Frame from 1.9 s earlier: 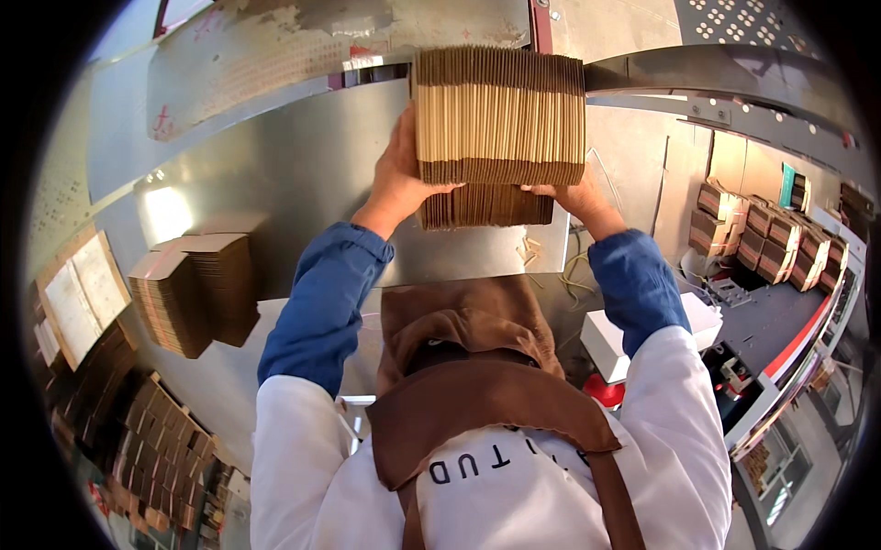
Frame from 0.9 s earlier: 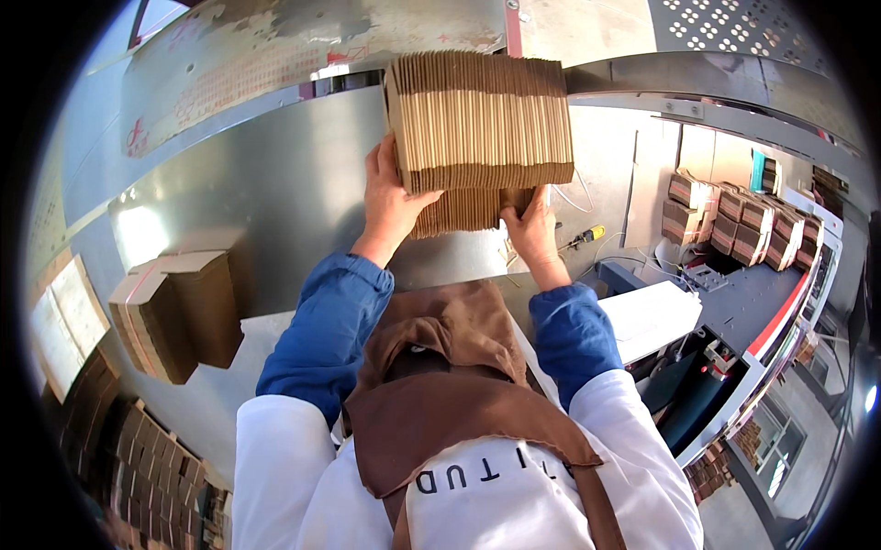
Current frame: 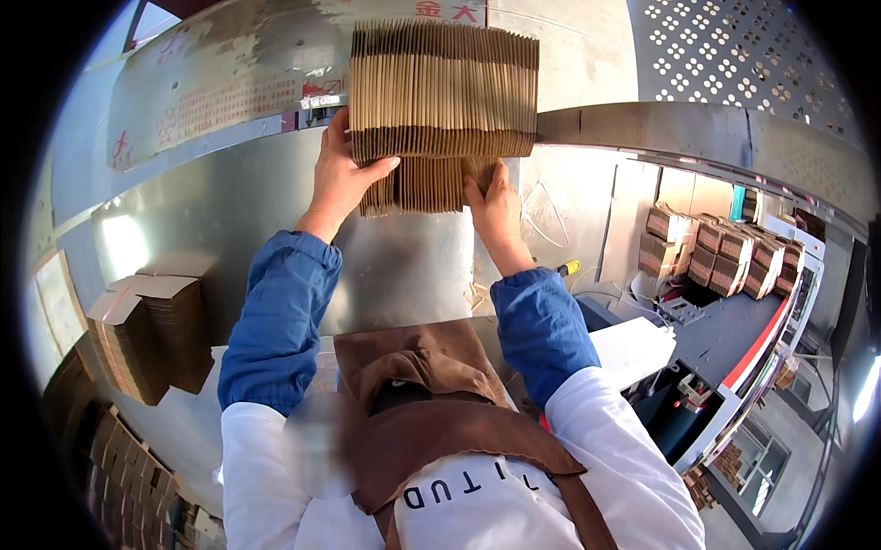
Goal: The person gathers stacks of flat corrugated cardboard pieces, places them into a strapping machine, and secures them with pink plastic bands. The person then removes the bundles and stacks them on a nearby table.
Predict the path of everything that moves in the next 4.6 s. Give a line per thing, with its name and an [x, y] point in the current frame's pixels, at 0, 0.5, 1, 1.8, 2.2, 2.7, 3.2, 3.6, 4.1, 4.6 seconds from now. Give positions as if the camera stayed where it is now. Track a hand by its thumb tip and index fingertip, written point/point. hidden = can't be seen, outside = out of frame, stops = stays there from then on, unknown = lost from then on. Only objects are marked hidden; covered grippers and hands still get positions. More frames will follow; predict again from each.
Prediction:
stack of flat cardboard blanks: [440, 110] [439, 101] [440, 94] [441, 93] [441, 93] [448, 90] [444, 93] [336, 233] [323, 269] [418, 221]
left hand: [393, 159]/[352, 110] [395, 154]/[353, 107] [402, 155]/[363, 108] [411, 149]/[369, 100] [407, 148]/[367, 101] [410, 149]/[371, 100] [409, 148]/[370, 99] [301, 254]/[294, 225] [276, 262]/[291, 239] [346, 210]/[340, 182]
right hand: [468, 180]/[495, 162] [470, 176]/[496, 161] [474, 180]/[494, 171] [478, 174]/[497, 163] [473, 176]/[496, 167] [473, 177]/[494, 165] [476, 173]/[502, 156] [415, 282]/[444, 220] [412, 244]/[439, 211] [532, 219]/[549, 197]

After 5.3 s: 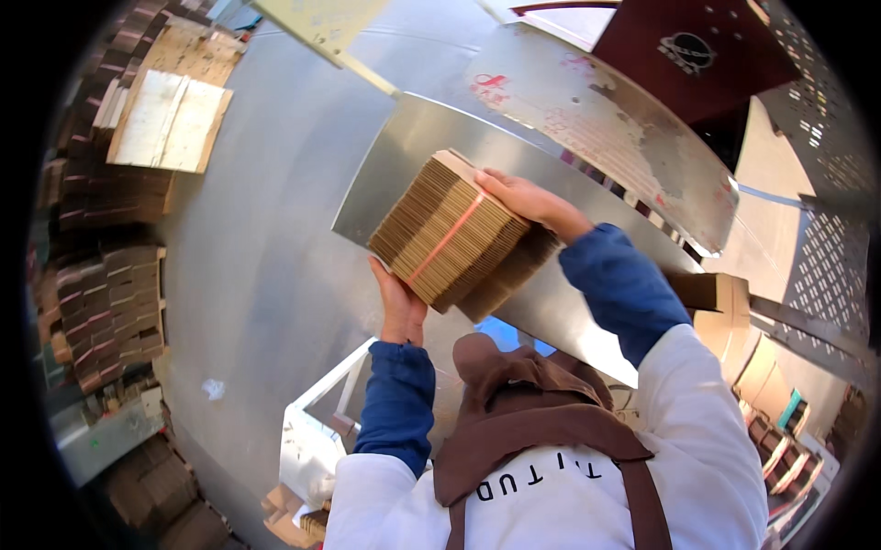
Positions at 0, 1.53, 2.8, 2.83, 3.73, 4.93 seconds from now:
stack of flat cardboard blanks: [716, 309] [694, 316] [714, 257] [714, 256] [742, 260] [745, 262]
strapped bundle of cardboard blanks: [454, 236] [644, 272] [674, 193] stops
left hand: [373, 251]/[407, 228] [635, 235]/[605, 215] [640, 179]/[621, 171] [641, 178]/[623, 171] [633, 166]/[624, 174] [624, 169]/[621, 175]
right hand: [479, 176]/[482, 170] [709, 337]/[709, 342] [720, 301]/[710, 308] [720, 302]/[711, 309] [692, 246]/[704, 226] [689, 245]/[700, 224]

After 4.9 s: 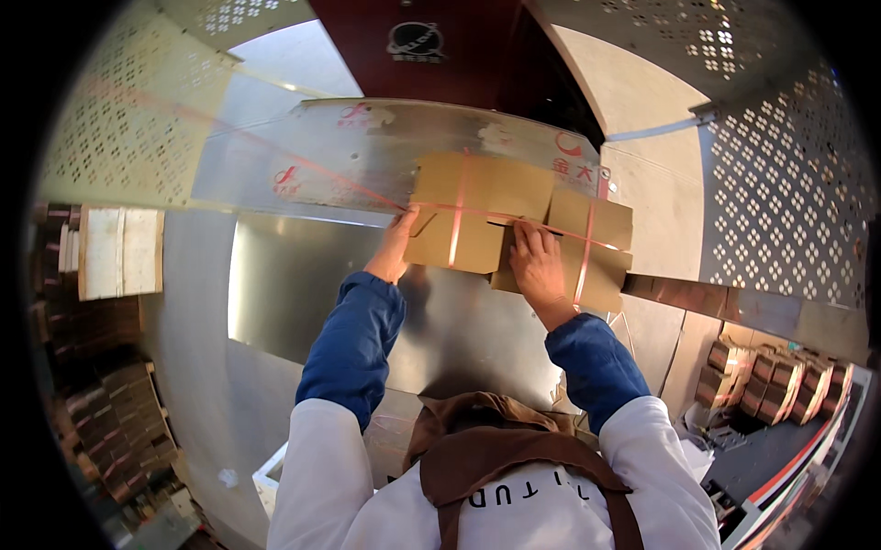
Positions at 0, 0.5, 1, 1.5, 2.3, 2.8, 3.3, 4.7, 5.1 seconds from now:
stack of flat cardboard blanks: [575, 250] [585, 246] [585, 248] [560, 255] [236, 325] [226, 376] [221, 450] hidden hidden
strapped bundle of cardboard blanks: [465, 213] [467, 210] [468, 208] [464, 232] [230, 350] [231, 350] [221, 396] stops
left hand: [414, 205]/[425, 208] [413, 202]/[418, 206] [416, 200]/[420, 204] [408, 232]/[422, 229] [234, 370]/[237, 371] [366, 516]/[373, 523] [385, 543]/[398, 549] outside outside
right hand: [516, 251]/[521, 222] [515, 251]/[521, 223] [516, 249]/[522, 223] [591, 227]/[620, 212] [250, 254]/[239, 246] [225, 324]/[211, 310] [287, 520]/[276, 516] [345, 541]/[353, 539] [335, 517]/[340, 517]

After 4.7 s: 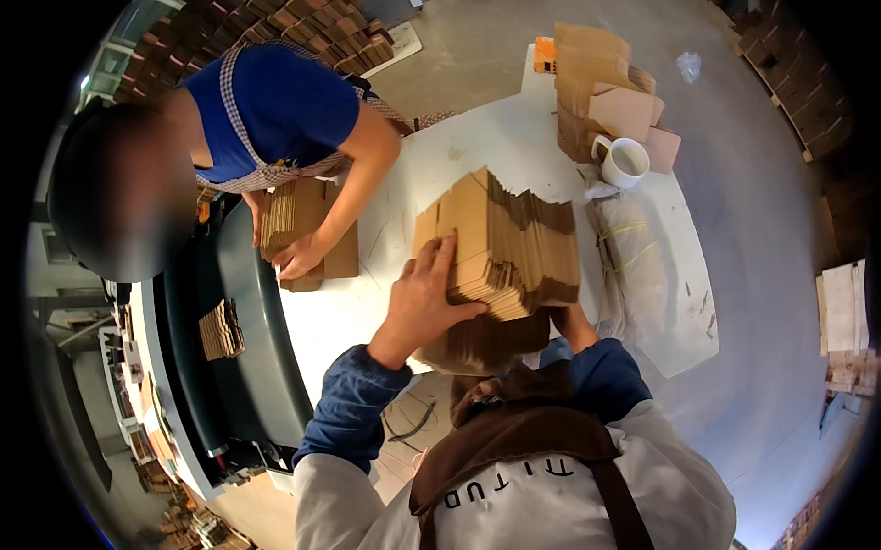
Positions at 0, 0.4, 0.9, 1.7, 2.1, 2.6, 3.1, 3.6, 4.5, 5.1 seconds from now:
stack of flat cardboard blanks: [496, 268] [566, 283] [569, 289] [546, 237] [566, 229] [675, 261] [580, 276] [542, 277] [457, 304] [488, 308]
left hand: [479, 308]/[451, 234] [568, 312]/[563, 262] [572, 324]/[570, 281] [529, 348]/[537, 329] [535, 338]/[535, 305] [551, 323]/[568, 277] [559, 320]/[561, 265] [525, 322]/[522, 261] [450, 349]/[434, 283] [470, 366]/[411, 284]
right hand: [556, 277]/[542, 270] [585, 306]/[578, 309] [618, 93]/[600, 108] [529, 120]/[511, 123] [524, 85]/[509, 86] [628, 261]/[614, 265] [599, 263]/[586, 277] [605, 260]/[596, 275] [541, 286]/[541, 262] [569, 253]/[555, 246]

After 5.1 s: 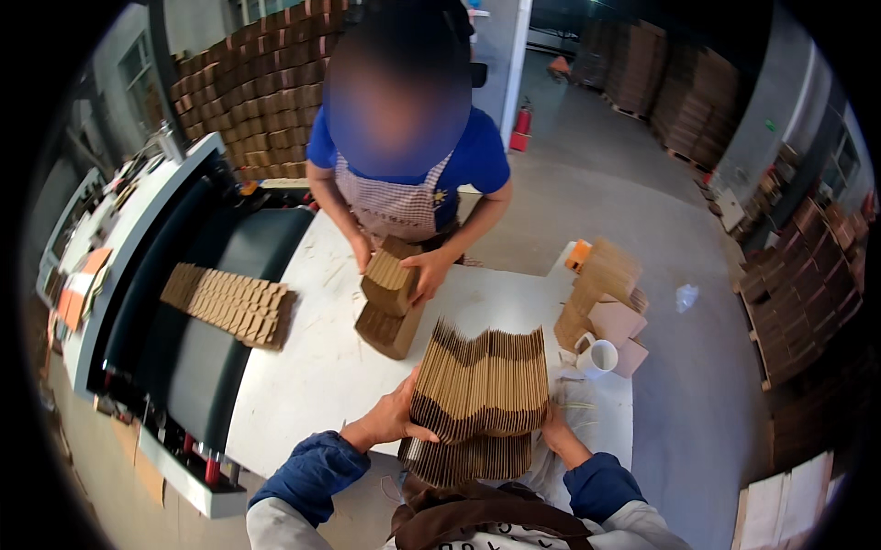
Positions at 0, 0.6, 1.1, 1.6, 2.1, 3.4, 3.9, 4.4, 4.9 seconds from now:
stack of flat cardboard blanks: [479, 401] [302, 450] [238, 438] [248, 425] [272, 425] outside outside outside outside
left hand: [434, 442]/[422, 364] [292, 507]/[276, 470] [236, 496]/[224, 457] [239, 480]/[231, 445] [258, 486]/[235, 444] outside outside outside outside
right hand: [536, 399]/[525, 393] [351, 409]/[347, 405] [278, 406]/[283, 413] [293, 392]/[295, 386] [306, 394]/[303, 388] outside/[225, 549] outside outside outside

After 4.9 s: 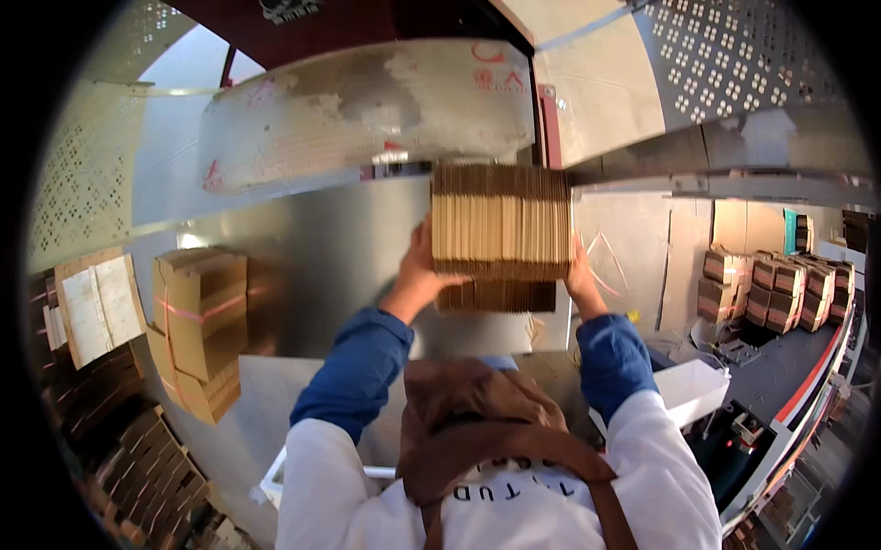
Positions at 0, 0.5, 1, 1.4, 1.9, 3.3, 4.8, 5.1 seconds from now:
stack of flat cardboard blanks: [500, 234] [494, 238] [502, 240] [496, 199] [500, 162] [512, 152] [508, 153] [505, 155]
left hand: [466, 277]/[436, 213] [460, 280]/[442, 235] [464, 278]/[447, 236] [464, 247]/[435, 197] [460, 204]/[432, 156] [471, 198]/[441, 153] stops
right hand: [571, 234]/[556, 222] [526, 293]/[547, 277] [527, 298]/[551, 282] [527, 263]/[545, 248] [528, 226]/[553, 204] stops

